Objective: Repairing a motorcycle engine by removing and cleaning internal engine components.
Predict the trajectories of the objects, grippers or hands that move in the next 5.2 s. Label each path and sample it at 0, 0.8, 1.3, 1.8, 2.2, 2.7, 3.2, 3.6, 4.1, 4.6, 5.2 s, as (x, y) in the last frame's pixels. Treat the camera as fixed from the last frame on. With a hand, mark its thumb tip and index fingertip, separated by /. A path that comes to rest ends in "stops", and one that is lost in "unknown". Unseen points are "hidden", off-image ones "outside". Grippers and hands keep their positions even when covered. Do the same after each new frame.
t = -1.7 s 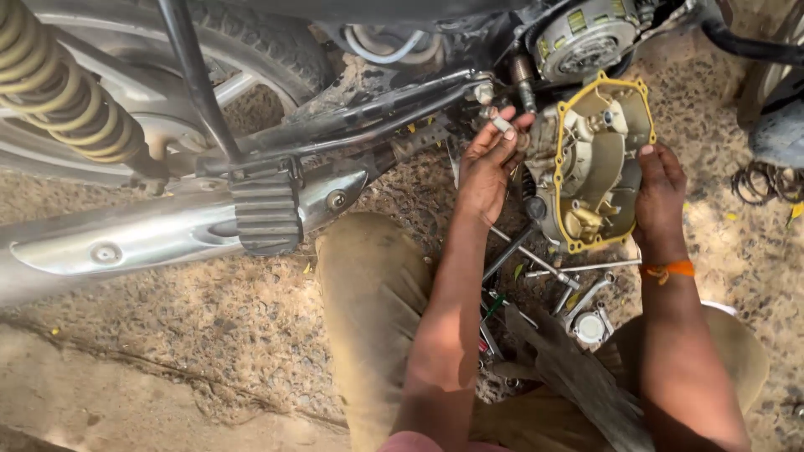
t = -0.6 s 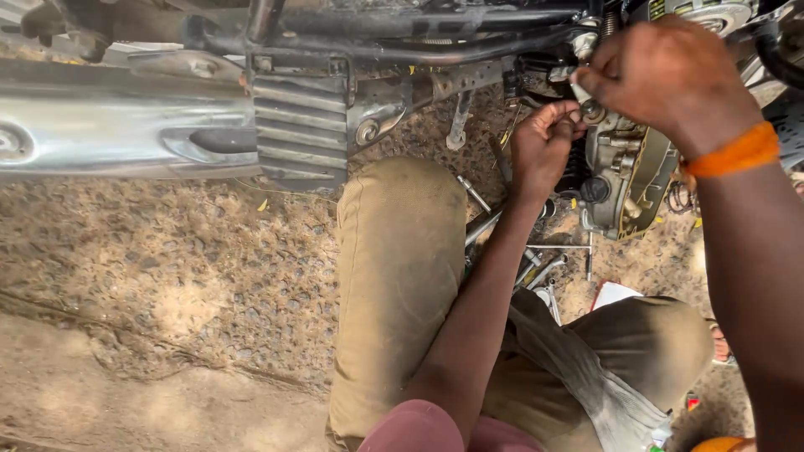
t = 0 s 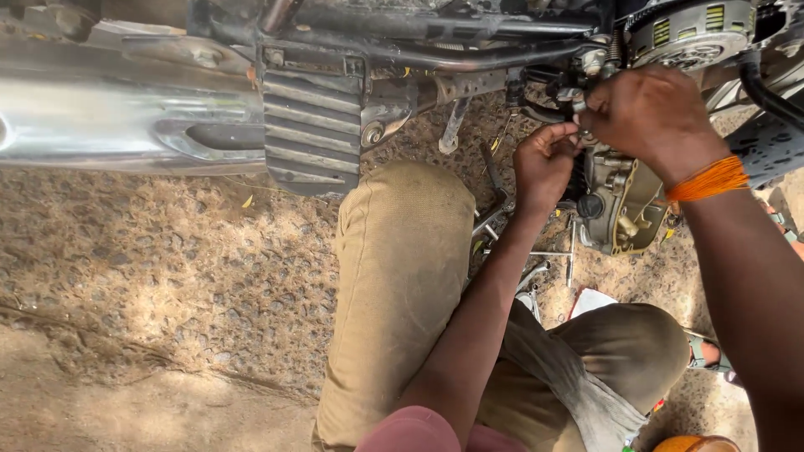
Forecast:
metal clutch cover with yellow gasket: (624, 182) (644, 177) (646, 170) (647, 169) (634, 170) (610, 162) (627, 158) (639, 160) (637, 162) (637, 167) (642, 162)
left hand: (572, 140)/(577, 126) (583, 124)/(582, 126) (581, 124)/(576, 121) (590, 112)/(579, 127) (580, 124)/(575, 110) (598, 126)/(567, 116) (607, 126)/(564, 107) (616, 124)/(583, 111) (610, 126)/(585, 114) (611, 132)/(584, 117) (615, 136)/(585, 116)
right hand: (583, 123)/(601, 113) (717, 196)/(693, 194) (689, 193)/(651, 176) (691, 193)/(646, 177) (671, 195)/(634, 184) (646, 191)/(605, 180) (628, 205)/(623, 195) (686, 184)/(694, 182) (634, 157)/(634, 145) (626, 158)/(625, 154) (624, 162)/(616, 170)

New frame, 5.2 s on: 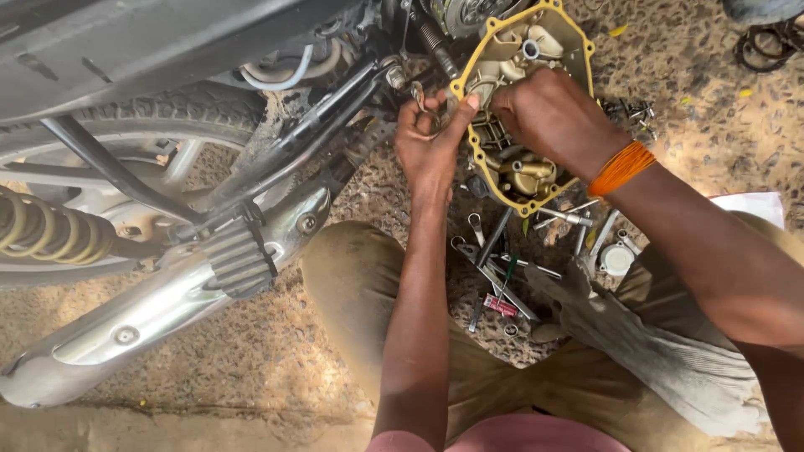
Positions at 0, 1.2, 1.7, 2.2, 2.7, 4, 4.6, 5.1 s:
left hand: (468, 109)/(441, 106) (462, 102)/(432, 101) (461, 102)/(437, 101) (457, 107)/(437, 114) (463, 105)/(436, 101) (443, 125)/(429, 99) stops
right hand: (512, 114)/(510, 126) (606, 90)/(562, 80) (611, 87)/(567, 77) (617, 89)/(568, 77) (585, 98)/(588, 86) (503, 121)/(499, 114) stops

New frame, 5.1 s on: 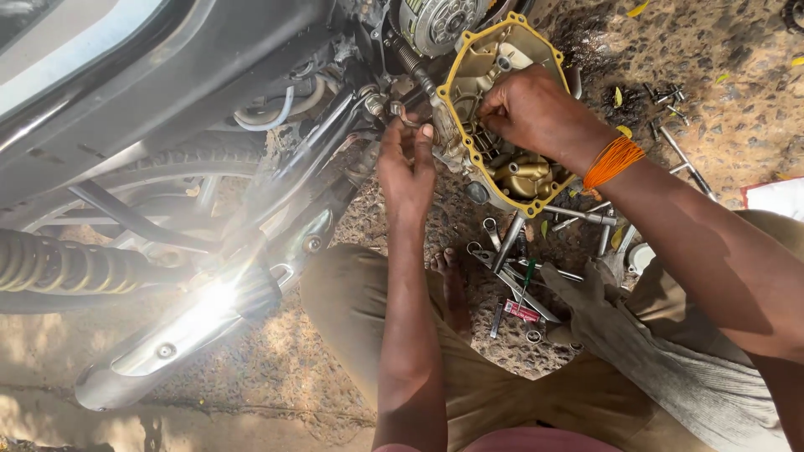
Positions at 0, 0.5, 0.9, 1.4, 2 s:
left hand: (428, 132)/(413, 115) (428, 134)/(413, 112) (426, 129)/(413, 114) (413, 134)/(411, 121) (390, 171)/(383, 158)
right hand: (488, 121)/(483, 116) (490, 119)/(485, 117) (490, 123)/(484, 117) (500, 117)/(486, 111) (574, 202)/(585, 194)

